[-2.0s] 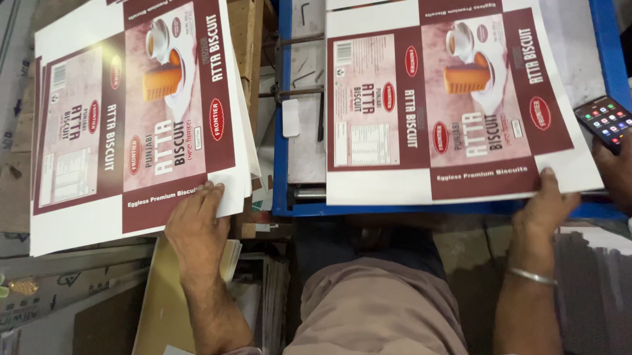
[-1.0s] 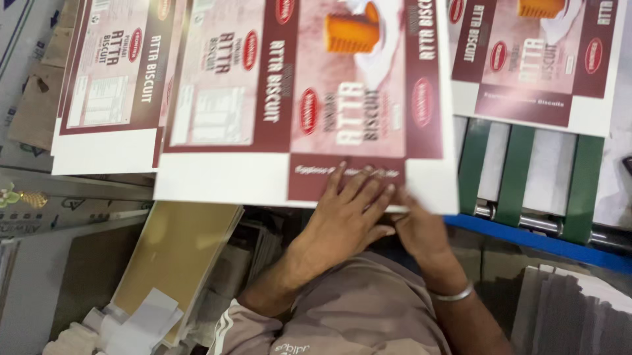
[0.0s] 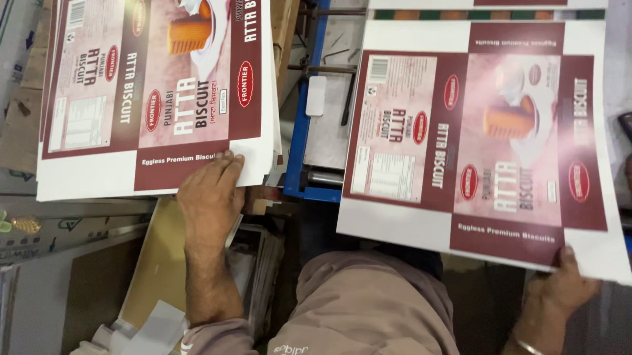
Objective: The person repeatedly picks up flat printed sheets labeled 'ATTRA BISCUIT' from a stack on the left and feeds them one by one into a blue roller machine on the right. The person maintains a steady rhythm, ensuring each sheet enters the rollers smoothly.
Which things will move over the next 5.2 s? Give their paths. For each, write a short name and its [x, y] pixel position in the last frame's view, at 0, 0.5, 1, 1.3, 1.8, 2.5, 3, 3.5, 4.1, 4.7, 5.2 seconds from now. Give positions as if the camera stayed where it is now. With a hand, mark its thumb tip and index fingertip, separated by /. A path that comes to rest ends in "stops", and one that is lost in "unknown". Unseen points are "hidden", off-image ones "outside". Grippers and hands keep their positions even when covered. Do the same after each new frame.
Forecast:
printed biscuit carton sheet: [479, 140] [487, 87] [475, 52] [475, 52] [475, 52] hidden hidden hidden hidden hidden hidden
printed biscuit carton sheet: [153, 81] [153, 81] [183, 95] [309, 90] [484, 108] [482, 112] [474, 61] [474, 61] [474, 61] hidden hidden
printed biscuit carton sheet: hidden hidden [115, 94] [115, 94] [115, 94] [115, 94] [139, 88] [308, 93] [477, 116] [475, 123] [463, 74]
left hand: [240, 174]/[241, 159] [246, 192]/[246, 162] [272, 179]/[273, 159] [355, 228]/[349, 186] [245, 166]/[251, 147] [245, 179]/[255, 156] [178, 155]/[180, 134] [335, 211]/[325, 175] [255, 171]/[259, 149] [241, 173]/[239, 148] [195, 166]/[190, 139]
right hand: [570, 248]/[584, 237] [531, 183]/[527, 178] [408, 202]/[395, 186] [427, 181]/[434, 165] [572, 210]/[583, 205] [571, 208]/[576, 205] [448, 192]/[439, 182] [460, 178]/[461, 162] [585, 222]/[605, 207] [588, 222]/[596, 210] [456, 191]/[448, 184]

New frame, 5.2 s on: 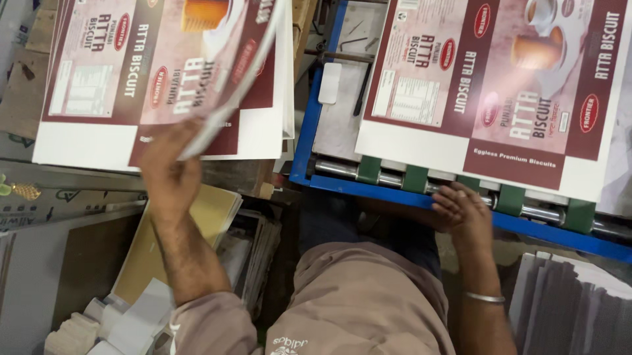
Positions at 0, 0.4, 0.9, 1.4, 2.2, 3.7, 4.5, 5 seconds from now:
printed biscuit carton sheet: [158, 61] [271, 79] [447, 84] [485, 138] [497, 88] [497, 88] hidden hidden
printed biscuit carton sheet: hidden [163, 55] [163, 55] [163, 55] [173, 60] [485, 131] [476, 74] [476, 74]
printed biscuit carton sheet: hidden hidden hidden hidden hidden [171, 55] [168, 65] [256, 76]
left hand: [202, 152]/[198, 124] [379, 214]/[374, 169] [261, 159]/[253, 128] [259, 160]/[258, 132] [231, 161]/[235, 133] [258, 157]/[257, 134] [235, 156]/[231, 130] [354, 189]/[352, 159]
right hand: [463, 191]/[455, 184] [393, 189]/[386, 168] [561, 186]/[578, 171] [583, 259]/[603, 243] [481, 197]/[476, 195] [579, 263]/[599, 248] [485, 201]/[477, 194] [388, 192]/[383, 168]

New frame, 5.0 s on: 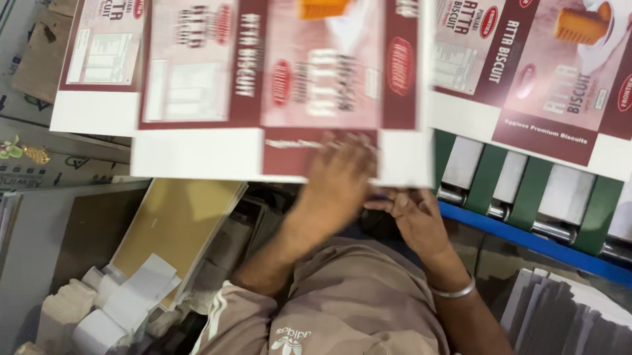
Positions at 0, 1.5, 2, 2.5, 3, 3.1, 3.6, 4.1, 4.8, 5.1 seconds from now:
printed biscuit carton sheet: [284, 61] [508, 112] [527, 10] [527, 10] [527, 10] [527, 10] [527, 10] hidden hidden hidden
printed biscuit carton sheet: [104, 44] [104, 44] [227, 54] [423, 97] [506, 126] [497, 143] [508, 125] [537, 55] stops
printed biscuit carton sheet: hidden hidden hidden [174, 70] [185, 44] [186, 40] [192, 33] [192, 33] [186, 41] [189, 52]
left hand: [369, 186]/[370, 155] [258, 137]/[262, 113] [307, 140]/[311, 104] [317, 140]/[296, 93] [276, 83]/[266, 68] [265, 99]/[263, 86] [277, 146]/[272, 121] [264, 160]/[264, 126] [251, 152]/[255, 129] [266, 116]/[268, 110]
right hand: [403, 192]/[400, 167] [593, 226]/[595, 218] [454, 200]/[444, 184] [548, 192]/[566, 177] [600, 269]/[612, 260] [589, 280]/[602, 270] [595, 263]/[608, 257] [515, 216]/[508, 207] [482, 203]/[474, 194] [437, 194]/[430, 176]

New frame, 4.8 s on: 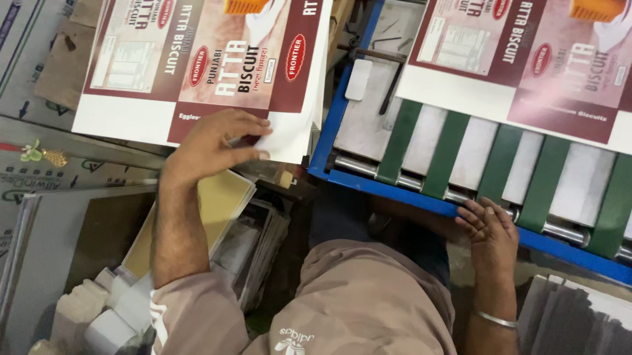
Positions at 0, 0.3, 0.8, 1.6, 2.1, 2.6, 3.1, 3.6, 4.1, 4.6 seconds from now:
printed biscuit carton sheet: [202, 49] [205, 60] [292, 89] [524, 114] [539, 56] [541, 50] hidden hidden hidden hidden
printed biscuit carton sheet: hidden hidden [208, 56] [208, 56] [208, 56] [220, 38] [413, 86] [522, 129] [531, 74] [528, 42]
printed biscuit carton sheet: hidden hidden hidden hidden hidden hidden [212, 44] [212, 44] [212, 44] [232, 56]
left hand: [261, 156]/[265, 133] [276, 121]/[278, 115] [379, 219]/[379, 179] [270, 167]/[263, 116] [269, 168]/[274, 141] [243, 124]/[254, 121] [330, 182]/[317, 137] [265, 140]/[268, 116] [265, 140]/[269, 118] [290, 147]/[292, 131]
right hand: [491, 209]/[483, 199] [445, 198]/[437, 181] [414, 154]/[413, 143] [620, 231]/[625, 233] [618, 147]/outside [456, 176]/[455, 158] [548, 169]/[568, 164] [601, 248]/[618, 241] [548, 171]/[546, 163] [446, 185]/[437, 169]

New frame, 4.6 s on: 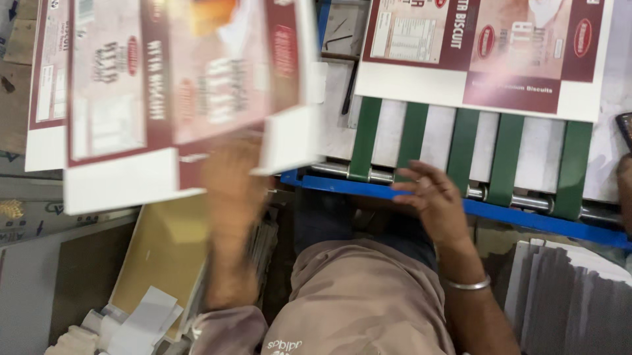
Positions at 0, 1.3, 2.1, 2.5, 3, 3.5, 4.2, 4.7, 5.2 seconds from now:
printed biscuit carton sheet: [188, 84] [490, 109] [514, 41] [514, 41] hidden hidden hidden hidden hidden
printed biscuit carton sheet: [47, 79] [47, 79] [167, 76] [317, 100] [495, 101] [487, 106] [531, 27] stops
printed biscuit carton sheet: hidden hidden hidden [157, 59] [157, 59] [157, 59] [166, 58] [239, 60] [443, 70]
left hand: [261, 166]/[260, 151] [240, 148]/[236, 131] [227, 152]/[229, 126] [353, 211]/[345, 166] [254, 146]/[243, 122] [247, 148]/[243, 136] [230, 159]/[219, 129] [285, 162]/[286, 137] [280, 164]/[270, 130]
right hand: [423, 182]/[413, 166] [583, 215]/[594, 204] [434, 186]/[423, 173] [429, 173]/[430, 159] [588, 206]/[607, 194] [589, 211]/[601, 200] [473, 188]/[466, 179] [395, 182]/[385, 165] [532, 171]/[543, 166]

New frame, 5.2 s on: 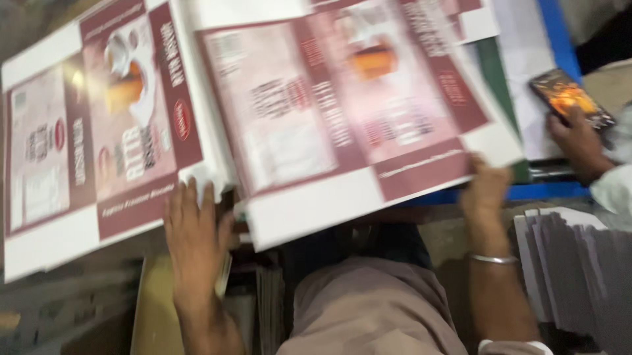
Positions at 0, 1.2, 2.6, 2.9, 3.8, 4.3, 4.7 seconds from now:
printed biscuit carton sheet: [346, 99] [327, 73] [327, 73] hidden hidden hidden hidden
printed biscuit carton sheet: [101, 133] [69, 149] [414, 138] [417, 106] [328, 77] stops
printed biscuit carton sheet: hidden hidden [84, 143] [84, 143] [202, 145] [403, 96] [425, 124]
left hand: [229, 215]/[210, 185] [149, 210]/[143, 188] [186, 198]/[184, 187] [193, 207]/[189, 194] [317, 222]/[310, 198] [228, 194]/[205, 165] [193, 202]/[195, 182]
right hand: [471, 157]/[478, 149] [433, 174]/[427, 167] [542, 225]/[554, 204] [536, 182]/[545, 165] [362, 203]/[352, 192] [516, 167]/[528, 153] [542, 209]/[548, 193]

